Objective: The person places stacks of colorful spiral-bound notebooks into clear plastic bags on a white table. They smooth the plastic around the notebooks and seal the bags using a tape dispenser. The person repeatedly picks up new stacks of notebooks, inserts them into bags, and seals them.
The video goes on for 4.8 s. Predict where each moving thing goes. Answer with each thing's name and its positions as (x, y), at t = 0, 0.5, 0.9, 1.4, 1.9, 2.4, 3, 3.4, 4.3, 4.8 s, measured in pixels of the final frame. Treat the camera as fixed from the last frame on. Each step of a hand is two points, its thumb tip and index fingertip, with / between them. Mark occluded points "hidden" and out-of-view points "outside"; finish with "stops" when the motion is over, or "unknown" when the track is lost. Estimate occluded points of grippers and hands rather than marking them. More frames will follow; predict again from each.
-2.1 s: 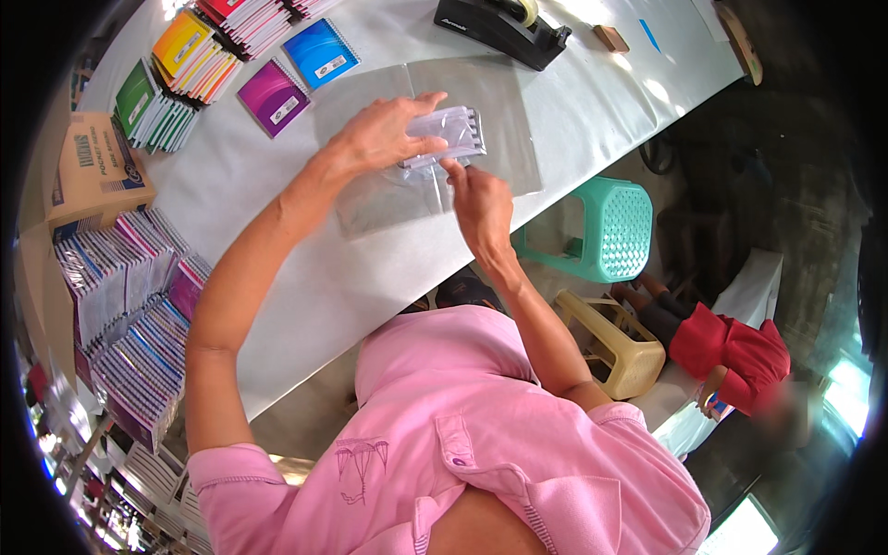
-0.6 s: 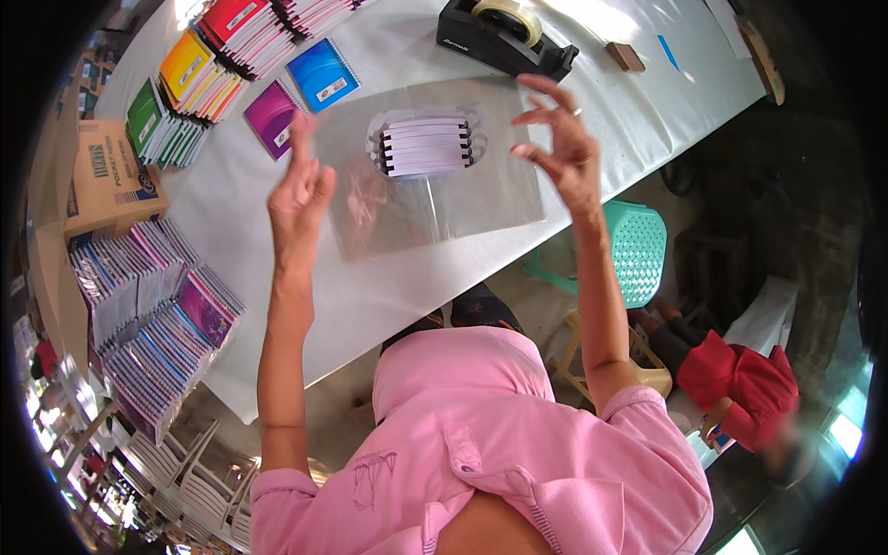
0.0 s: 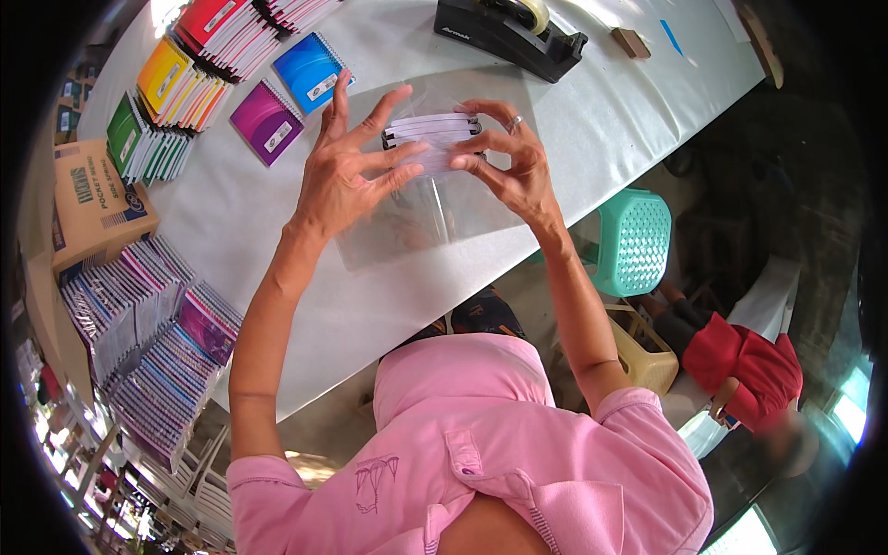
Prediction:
plastic-wrapped notebook pack with purple cover: (431, 142) (434, 145) (436, 150) (435, 153) (434, 155) (436, 149) (436, 152) (442, 154) (447, 153) (442, 171)
left hand: (410, 171)/(423, 146) (419, 143)/(426, 110) (400, 177)/(427, 133) (384, 189)/(431, 137) (392, 188)/(434, 138) (400, 177)/(440, 131) (403, 182)/(442, 132) (399, 182)/(444, 131) (442, 168)/(451, 109) (433, 143)/(446, 121)
right hand: (449, 171)/(455, 151) (451, 148)/(450, 123) (457, 147)/(442, 140) (554, 38)/(558, 36) (589, 66)/(594, 62) (594, 55)/(608, 49) (611, 62)/(611, 57) (604, 81)/(613, 87) (434, 176)/(435, 198) (477, 175)/(460, 185)

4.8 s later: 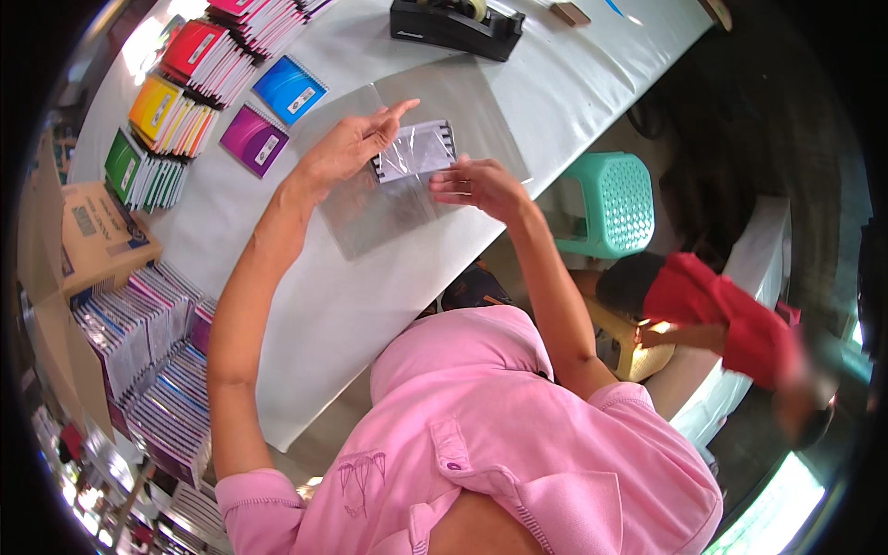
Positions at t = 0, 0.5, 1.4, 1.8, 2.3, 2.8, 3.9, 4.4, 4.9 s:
plastic-wrapped notebook pack with purple cover: (413, 151) (305, 218) (211, 350) stops
stack of assorted spiral notebooks: hidden hidden hidden hidden hidden hidden (243, 120) (235, 149) (214, 188)
pink spiral notebook: hidden outside outside outside outside outside (231, 21) (235, 145) (237, 156)
red spiral notebook: hidden (188, 51) (188, 51) (188, 51) (188, 51) (188, 51) (188, 51) (171, 62) (211, 192)
left hand: (399, 124)/(409, 108) (226, 353)/(171, 349) (177, 499)/(168, 488) (312, 211)/(290, 175) (377, 162)/(369, 120) (335, 119)/(314, 90) (199, 136)/(229, 103) (192, 161)/(224, 139) (175, 207)/(201, 180)
right hand: (447, 153)/(435, 168) (325, 199)/(311, 144) (233, 335)/(214, 290) (442, 133)/(424, 106) outside outside (251, 10)/(264, 10) (207, 34)/(183, 46) (178, 111)/(156, 123)

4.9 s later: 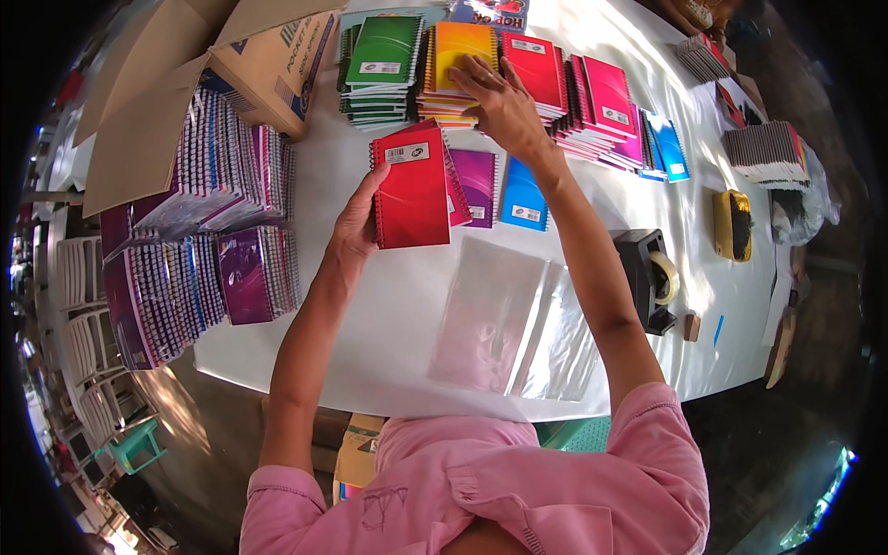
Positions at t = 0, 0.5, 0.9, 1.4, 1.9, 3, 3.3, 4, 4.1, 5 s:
stack of assorted spiral notebooks: (415, 187) (405, 184) (379, 186) (386, 191) (419, 182) (502, 211) (518, 202) (520, 239) (516, 235) (531, 303)
red spiral notebook: (412, 189) (382, 204) (362, 226) hidden hidden hidden hidden hidden hidden hidden
yellow spiral notebook: (463, 55) (414, 173) (380, 181) (367, 140) hidden hidden hidden hidden hidden hidden
green spiral notebook: (383, 50) (383, 50) (382, 93) (392, 192) hidden hidden hidden hidden hidden hidden
green spiral notebook: hidden hidden (356, 39) (375, 54) (423, 178) (542, 219) (554, 205) (555, 238) (554, 226) hidden
yellow spiral notebook: hidden (444, 50) (444, 50) (444, 50) (457, 58) (512, 153) (528, 147) (535, 183) (529, 181) hidden
red spiral notebook: (534, 69) (534, 69) (534, 69) (534, 69) (534, 69) (500, 211) (517, 204) hidden hidden hidden
pink spiral notebook: (609, 96) (609, 96) (609, 96) (609, 96) (609, 96) (609, 96) (620, 90) (524, 240) (522, 236) hidden
blue spiral notebook: (667, 147) (667, 147) (667, 147) (667, 147) (667, 147) (667, 147) (667, 147) (674, 157) (641, 178) (536, 337)
left hand: (379, 158)/(409, 159) (382, 169)/(398, 159) (323, 167)/(384, 154) (351, 189)/(380, 171) (385, 174)/(413, 161) (457, 183)/(495, 182) (477, 177)/(510, 180) (479, 221)/(505, 216) (478, 221)/(499, 209) (526, 335)/(515, 239)
right hand: (471, 95)/(451, 75) (408, 96)/(424, 89) (390, 71)/(374, 60) (413, 91)/(390, 57) (472, 95)/(462, 72) (561, 136)/(555, 123) (633, 107)/(638, 99) (674, 154)/(683, 161) (638, 186)/(642, 186) (518, 341)/(555, 283)

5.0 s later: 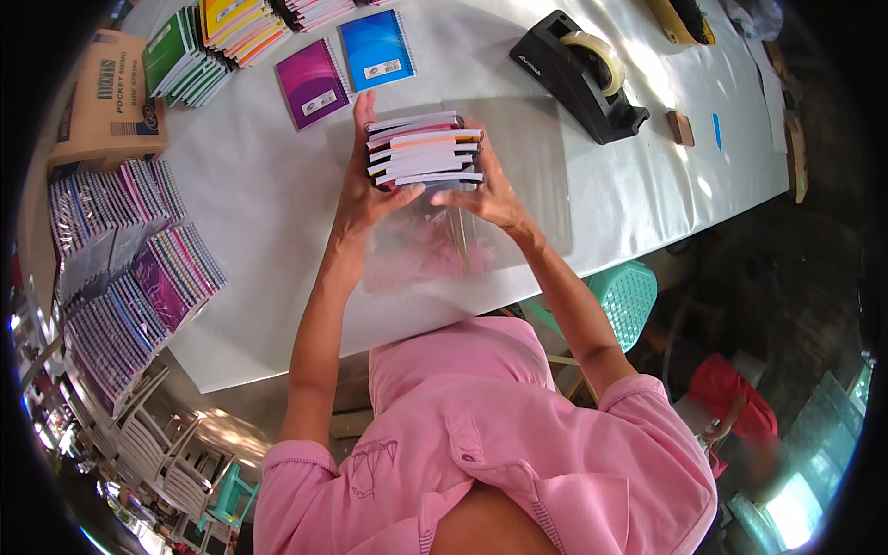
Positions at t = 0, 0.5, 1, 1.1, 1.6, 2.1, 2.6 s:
stack of assorted spiral notebooks: (423, 153) (423, 156) (446, 168) (447, 156) (445, 179) (453, 180) (453, 187)
blue spiral notebook: (437, 186) (428, 187) (446, 189) (450, 190) (448, 179) (455, 180) (455, 189)
left hand: (426, 190)/(366, 94) (407, 193)/(375, 129) (426, 181)/(393, 133) (423, 179)/(395, 137) (426, 178)/(418, 172) (432, 182)/(422, 170) (435, 188)/(428, 177)
right hand: (432, 204)/(454, 120) (436, 194)/(452, 114) (444, 202)/(465, 130) (448, 196)/(468, 127) (448, 178)/(473, 161) (539, 191)/(569, 184) (557, 195)/(578, 196)

